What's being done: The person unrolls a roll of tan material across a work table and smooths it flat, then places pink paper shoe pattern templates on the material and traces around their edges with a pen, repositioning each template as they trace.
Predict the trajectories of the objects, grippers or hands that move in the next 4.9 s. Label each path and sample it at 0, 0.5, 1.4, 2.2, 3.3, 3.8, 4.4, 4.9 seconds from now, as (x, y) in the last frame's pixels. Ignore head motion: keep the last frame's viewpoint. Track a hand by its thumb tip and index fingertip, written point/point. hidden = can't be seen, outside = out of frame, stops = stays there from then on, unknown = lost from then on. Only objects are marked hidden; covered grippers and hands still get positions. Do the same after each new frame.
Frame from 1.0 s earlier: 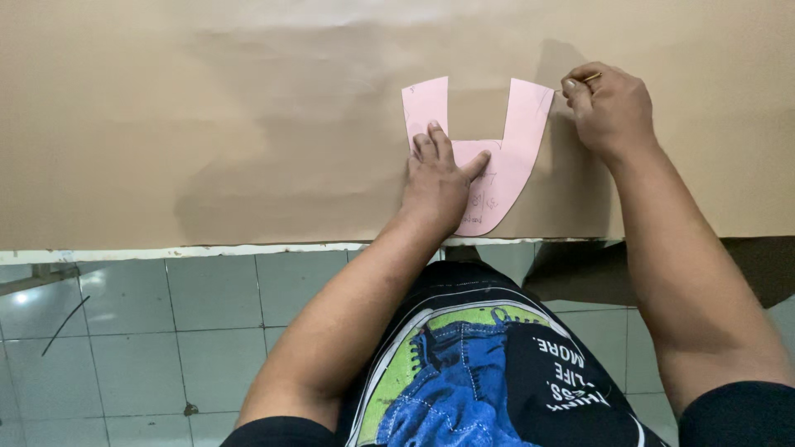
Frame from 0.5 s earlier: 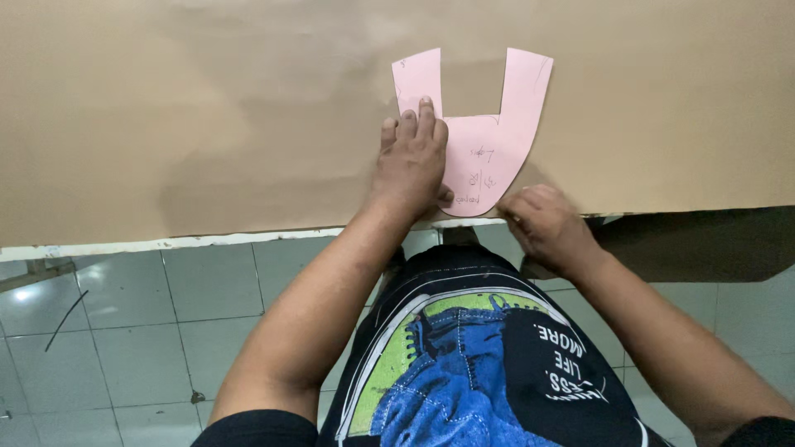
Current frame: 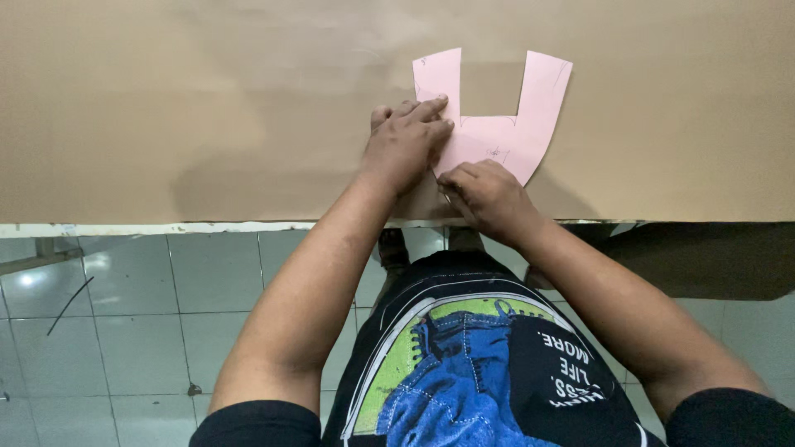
pink U-shaped shoe pattern template: (489, 139) (499, 136) (626, 161) (581, 128) (585, 132) (587, 131) (611, 131) (611, 131)
thin gold pen: (447, 195) (580, 99) (790, 181) (672, 142) (679, 139) (683, 139) (674, 109) (523, 179)
left hand: (434, 154)/(447, 129) (451, 169)/(449, 113) (448, 163)/(449, 126) (501, 205)/(503, 176) (508, 203)/(509, 173) (514, 203)/(515, 174) (554, 189)/(555, 156) (565, 214)/(576, 184)
right hand: (445, 193)/(444, 185) (569, 106)/(576, 87) (725, 177)/(728, 178) (642, 153)/(655, 131) (644, 158)/(661, 152) (649, 157)/(663, 150) (660, 119)/(661, 118) (526, 191)/(522, 187)

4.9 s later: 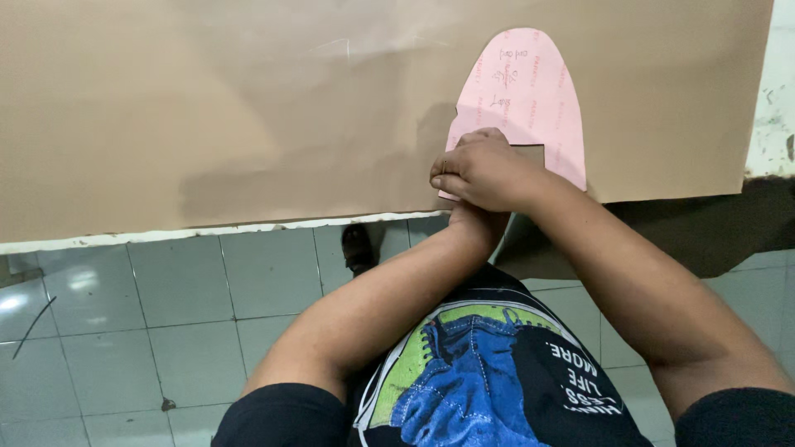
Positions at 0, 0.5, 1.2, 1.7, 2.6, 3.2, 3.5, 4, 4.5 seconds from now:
thin gold pen: (436, 174) (471, 92) (568, 48) (610, 206) (565, 218) (558, 156) (540, 151) (505, 220) (469, 220)
left hand: (499, 206)/(509, 176) (497, 171)/(497, 142) (505, 155)/(553, 122) (499, 187)/(555, 127) (540, 192)/(551, 125) (489, 152)/(515, 123) (474, 144)/(500, 122) (467, 166)/(492, 131) (459, 169)/(489, 122)
right hand: (438, 185)/(439, 182) (465, 99)/(465, 101) (562, 53)/(563, 53) (598, 202)/(598, 198) (552, 219)/(554, 211) (549, 162)/(552, 158) (529, 152)/(530, 146) (493, 221)/(495, 213) (459, 224)/(449, 210)

